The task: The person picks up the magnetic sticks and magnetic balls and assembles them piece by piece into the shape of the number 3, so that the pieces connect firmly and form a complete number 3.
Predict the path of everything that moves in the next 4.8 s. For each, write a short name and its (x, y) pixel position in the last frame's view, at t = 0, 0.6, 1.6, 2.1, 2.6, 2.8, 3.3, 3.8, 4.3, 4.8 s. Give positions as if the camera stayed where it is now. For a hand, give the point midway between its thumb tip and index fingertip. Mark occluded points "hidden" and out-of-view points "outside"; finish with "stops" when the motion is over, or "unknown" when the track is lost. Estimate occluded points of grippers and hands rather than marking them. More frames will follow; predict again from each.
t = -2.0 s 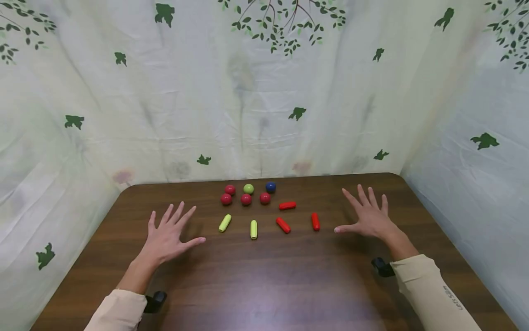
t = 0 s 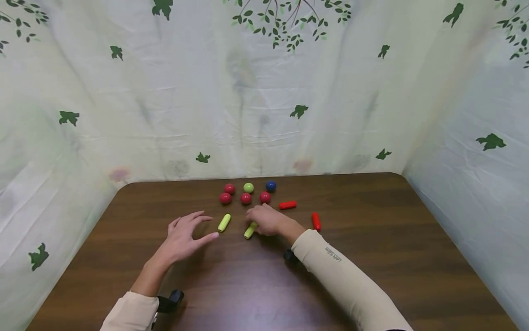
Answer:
yellow-green magnetic stick: (250, 230) (247, 234) (261, 254) (265, 265) (261, 274) (260, 276) (260, 278) stops
left hand: (207, 226) (210, 228) (244, 255) (251, 269) (247, 277) (246, 280) (247, 280) stops
right hand: (243, 228) (243, 232) (254, 257) (257, 268) (256, 275) (257, 278) stops

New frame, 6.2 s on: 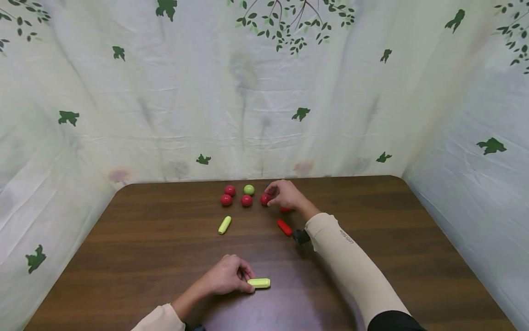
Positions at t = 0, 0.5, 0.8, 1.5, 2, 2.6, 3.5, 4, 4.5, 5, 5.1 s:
red magnetic ball: (265, 200) (265, 199) (266, 201) (261, 207) (267, 220) (281, 237) (279, 271) (277, 276) stops
right hand: (259, 200) (256, 199) (256, 203) (250, 209) (257, 219) (271, 237) (270, 269) (268, 275) stops

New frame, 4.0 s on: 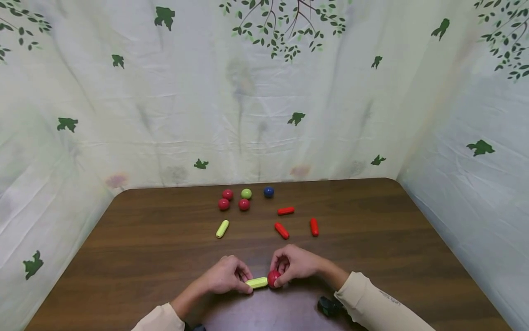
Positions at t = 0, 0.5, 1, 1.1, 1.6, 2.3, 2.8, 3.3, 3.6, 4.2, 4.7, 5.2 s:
red magnetic ball: (224, 204) (224, 204) (224, 204) (224, 204) (224, 204) (224, 204) (224, 204) (224, 204) (222, 206) (218, 205) (211, 202) (216, 224)
left hand: (245, 288) (245, 284) (246, 283) (246, 283) (245, 283) (218, 231) (214, 203) (216, 204) (216, 205) (212, 206) (204, 203) (211, 225)

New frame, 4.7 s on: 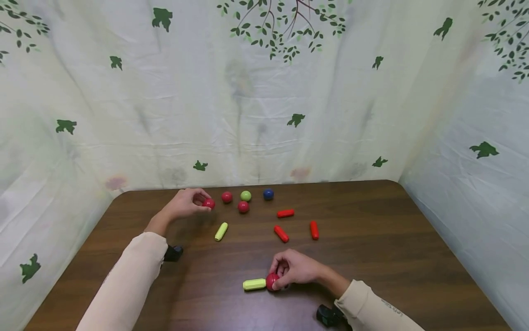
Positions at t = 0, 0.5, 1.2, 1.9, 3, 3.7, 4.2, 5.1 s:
red magnetic ball: (209, 204) (214, 228) (226, 274) (234, 286) stops
left hand: (203, 205) (209, 228) (219, 275) (228, 288) (232, 286) (242, 284) (248, 284) (249, 284)

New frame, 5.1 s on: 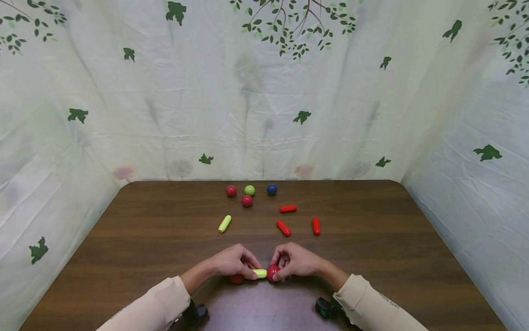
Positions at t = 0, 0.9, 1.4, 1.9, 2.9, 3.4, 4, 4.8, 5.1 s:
red magnetic stick: (283, 228) (283, 228) (283, 228) (283, 228) (283, 228) (281, 226) (280, 227) (277, 241) (275, 247)
right hand: (265, 272) (266, 272) (266, 272) (266, 269) (272, 226) (269, 227) (270, 226) (268, 237) (265, 244)

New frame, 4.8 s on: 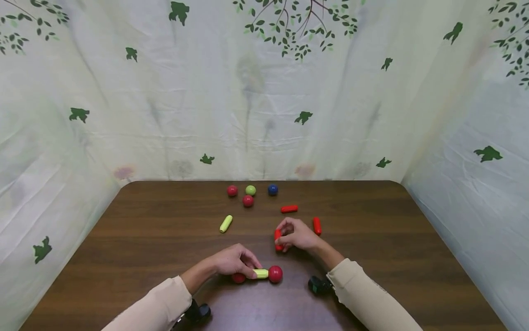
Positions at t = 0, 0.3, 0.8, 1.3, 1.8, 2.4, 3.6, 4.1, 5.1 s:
red magnetic stick: (279, 240) (277, 247) (276, 252) stops
right hand: (269, 237) (266, 243) (265, 249) (264, 250) (263, 249) (267, 235) (268, 187) (262, 190) (263, 195)

